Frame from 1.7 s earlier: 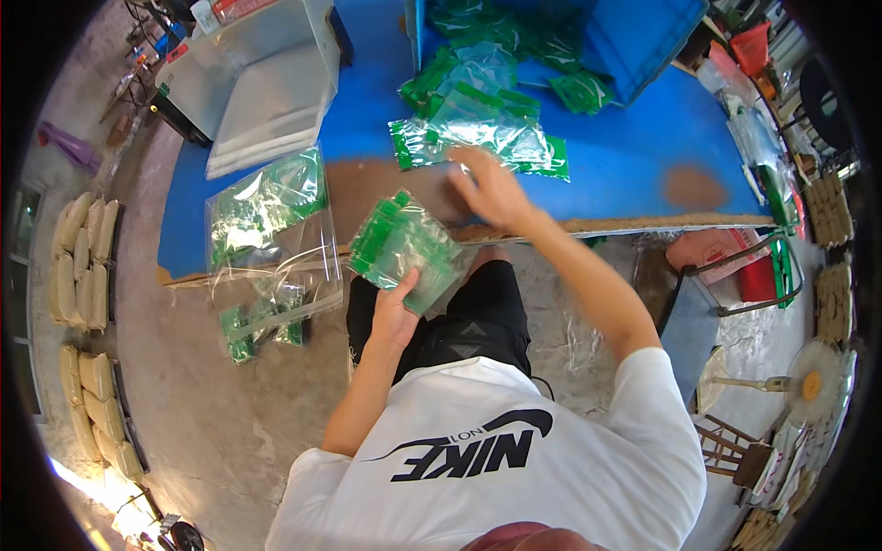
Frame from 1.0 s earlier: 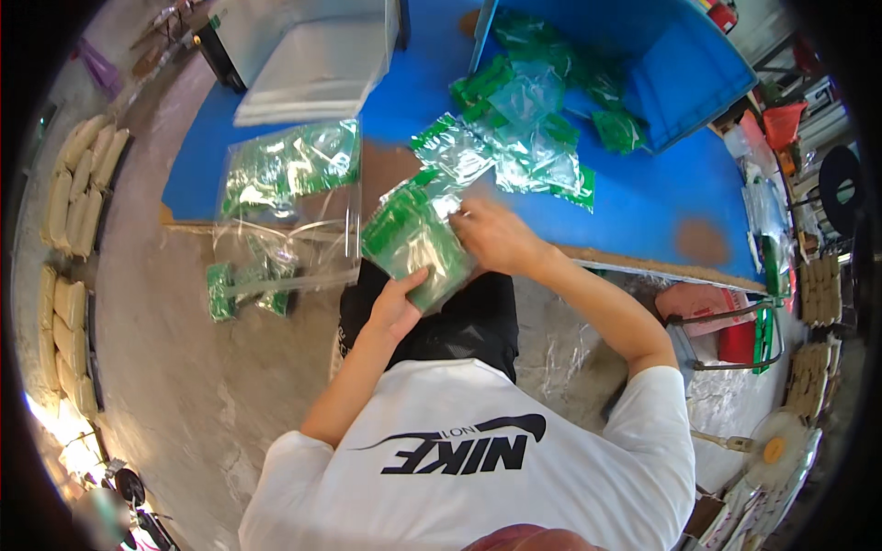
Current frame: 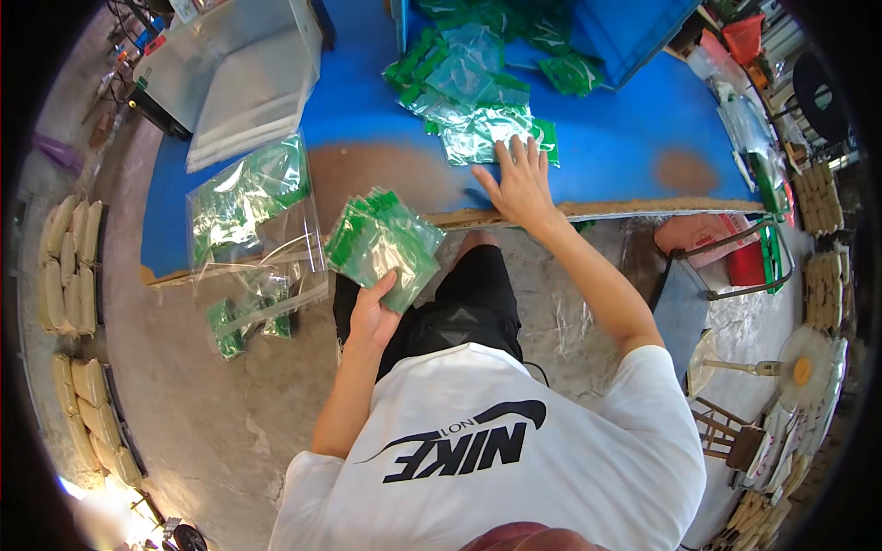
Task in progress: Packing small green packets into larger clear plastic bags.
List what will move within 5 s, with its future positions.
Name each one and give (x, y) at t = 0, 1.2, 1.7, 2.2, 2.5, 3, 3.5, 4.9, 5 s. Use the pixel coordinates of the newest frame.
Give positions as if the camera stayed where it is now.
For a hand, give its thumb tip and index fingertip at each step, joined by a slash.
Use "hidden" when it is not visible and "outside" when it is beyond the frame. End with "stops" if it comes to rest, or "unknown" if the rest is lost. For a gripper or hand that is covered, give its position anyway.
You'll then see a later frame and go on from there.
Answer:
stack of small green packets: (384, 248) (390, 245) (377, 253) (374, 261) (355, 260) (349, 256) (364, 249) (362, 254) (366, 243)
small green packet: (535, 142) (535, 142) (535, 142) (535, 142) (535, 142) (535, 142) (535, 142) (390, 183) hidden
left hand: (391, 272)/(391, 252) (389, 275)/(393, 253) (381, 280)/(384, 253) (366, 297)/(365, 270) (353, 301)/(356, 274) (345, 294)/(346, 271) (366, 286)/(364, 260) stops
right hand: (472, 178)/(487, 148) (445, 243)/(439, 222) (470, 212)/(472, 185) (430, 197)/(430, 174) (427, 185)/(439, 158) (450, 194)/(432, 182) (426, 237)/(416, 217) (418, 214)/(415, 188) (428, 208)/(422, 185)

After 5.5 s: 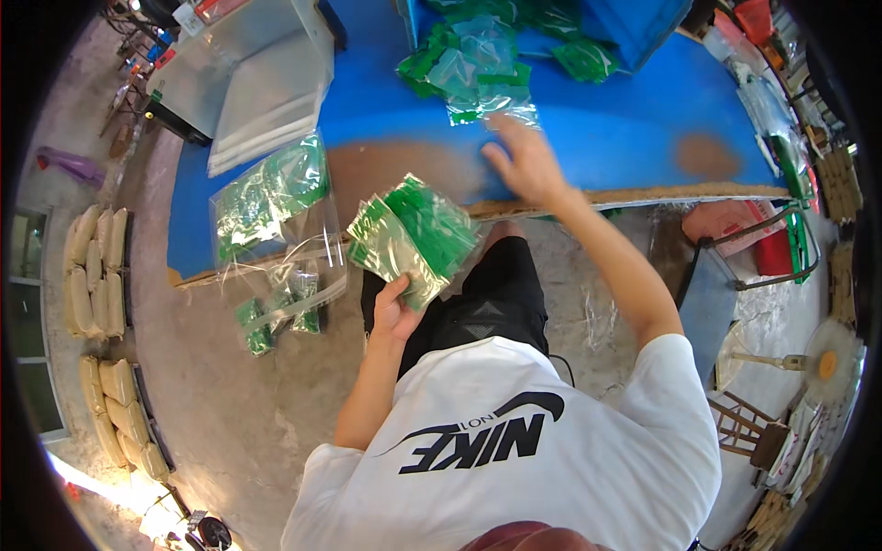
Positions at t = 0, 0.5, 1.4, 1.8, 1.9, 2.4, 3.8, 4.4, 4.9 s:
stack of small green packets: (412, 238) (399, 248) (389, 249) (385, 241) (394, 235) (385, 249) (413, 156) (430, 154) (424, 160)
left hand: (404, 277)/(414, 252) (387, 291)/(399, 255) (374, 289)/(382, 262) (375, 287)/(386, 257) (384, 280)/(394, 249) (365, 290)/(394, 253) (434, 192)/(381, 126) (444, 190)/(413, 136) (438, 197)/(415, 158)
right hand: (491, 175)/(490, 152) (461, 124)/(470, 94) (412, 171)/(420, 174) (438, 210)/(431, 192) (466, 135)/(472, 113) (471, 208)/(474, 203) (431, 205)/(437, 135) (441, 198)/(439, 132) (437, 208)/(445, 148)

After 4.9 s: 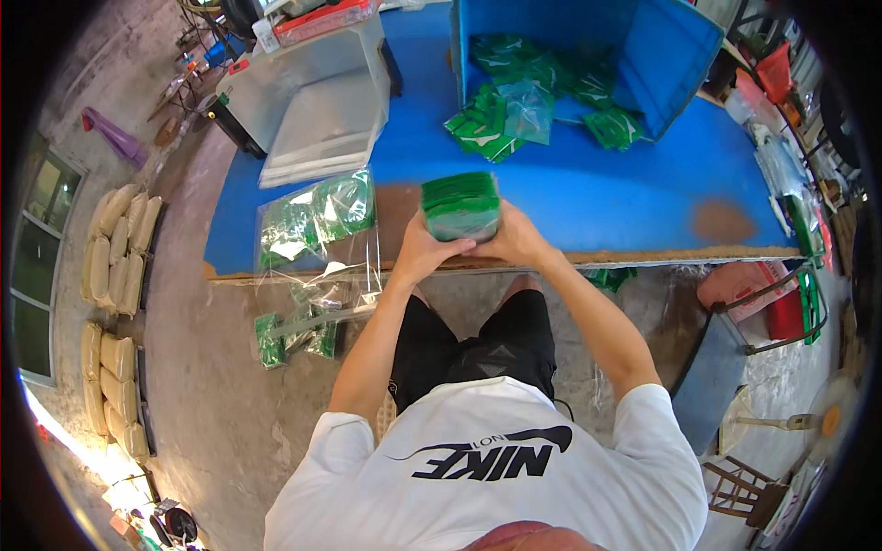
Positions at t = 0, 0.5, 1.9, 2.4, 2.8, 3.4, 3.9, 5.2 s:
stack of small green packets: (460, 208) (459, 273) (434, 238) (384, 205) (371, 200) (378, 197) (402, 195) (328, 194)
large clear plastic bag with green packets: (318, 242) (318, 242) (325, 239) (393, 224) (399, 225) (410, 229) (431, 245) (302, 242)
left hand: (469, 243)/(452, 205) (453, 307)/(455, 234) (333, 254)/(329, 244) (445, 208)/(436, 197) (316, 207)/(316, 199) (335, 208)/(333, 188) (378, 241)/(365, 193) (449, 297)/(454, 287)
right hand: (467, 254)/(480, 200) (488, 272)/(440, 290) (448, 241)/(449, 203) (392, 216)/(384, 190) (373, 197)/(397, 194) (394, 217)/(418, 197) (483, 287)/(476, 264) (533, 193)/(554, 168)

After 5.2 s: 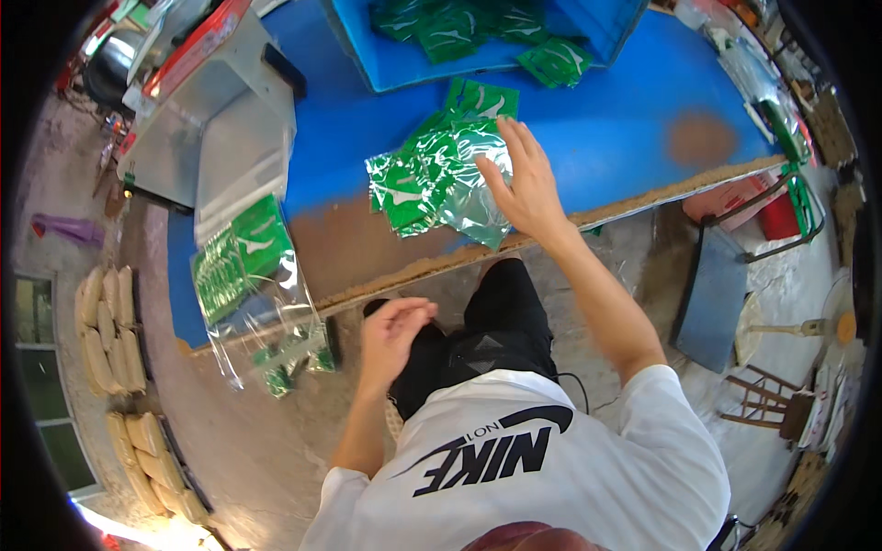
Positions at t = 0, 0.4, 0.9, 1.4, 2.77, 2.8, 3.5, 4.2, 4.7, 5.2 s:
stack of small green packets: (477, 209) (430, 266) (415, 286) (412, 286) (399, 317) (393, 314) (365, 316) (356, 316) (379, 296) (373, 290)
left hand: (413, 310)/(416, 296) (445, 284)/(452, 277) (428, 309)/(423, 293) (430, 311)/(427, 291) (412, 341)/(410, 310) (412, 337)/(409, 306) (379, 338)/(389, 306) (359, 335)/(358, 315) (387, 326)/(382, 294) (378, 323)/(377, 298)
right hand: (476, 171)/(496, 133) (483, 217)/(486, 184) (483, 237)/(476, 189) (443, 229)/(449, 198) (477, 261)/(469, 252) (459, 278)/(454, 271) (395, 288)/(387, 289) (427, 278)/(404, 247) (401, 255)/(402, 242) (427, 220)/(436, 211)

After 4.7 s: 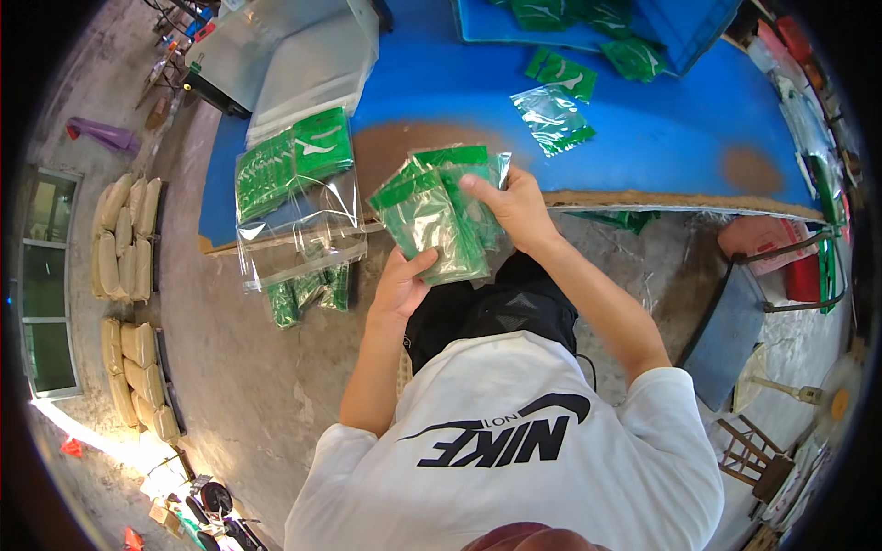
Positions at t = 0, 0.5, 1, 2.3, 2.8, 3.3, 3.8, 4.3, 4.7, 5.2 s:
stack of small green packets: (430, 220) (422, 218) (444, 220) (498, 174) (469, 159) (467, 151) (433, 230) stops
small green packet: (561, 74) (561, 74) (583, 74) hidden hidden hidden hidden hidden hidden hidden
left hand: (430, 252)/(430, 223) (419, 250)/(422, 228) (434, 257)/(429, 233) (445, 167)/(477, 175) (487, 197)/(457, 171) (485, 187)/(457, 161) (427, 262)/(438, 240) (426, 255)/(437, 237) (422, 248)/(431, 229) (421, 256)/(430, 238)
right hand: (465, 181)/(467, 172) (497, 155)/(505, 152) (521, 103)/(534, 86) (520, 141)/(522, 137) (605, 26)/(625, 10) (571, 65)/(593, 45) (521, 158)/(543, 114) (499, 231)/(482, 193) (489, 161)/(505, 137) (515, 154)/(538, 137)

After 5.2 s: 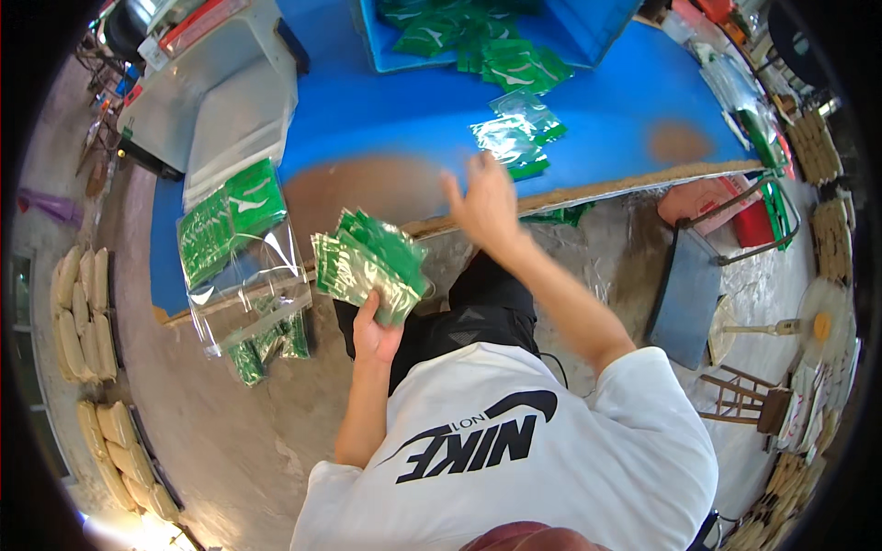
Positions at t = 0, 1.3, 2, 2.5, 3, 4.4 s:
stack of small green packets: (369, 266) (386, 283) (385, 260) (389, 255) (384, 268) (363, 265)
left hand: (368, 292)/(374, 273) (384, 322)/(385, 292) (387, 295)/(387, 271) (378, 294)/(390, 263) (370, 305)/(381, 279) (366, 312)/(367, 277)
right hand: (442, 178)/(462, 157) (486, 64)/(502, 34) (463, 138)/(485, 97) (451, 215)/(439, 214) (477, 136)/(474, 112) (396, 172)/(415, 147)

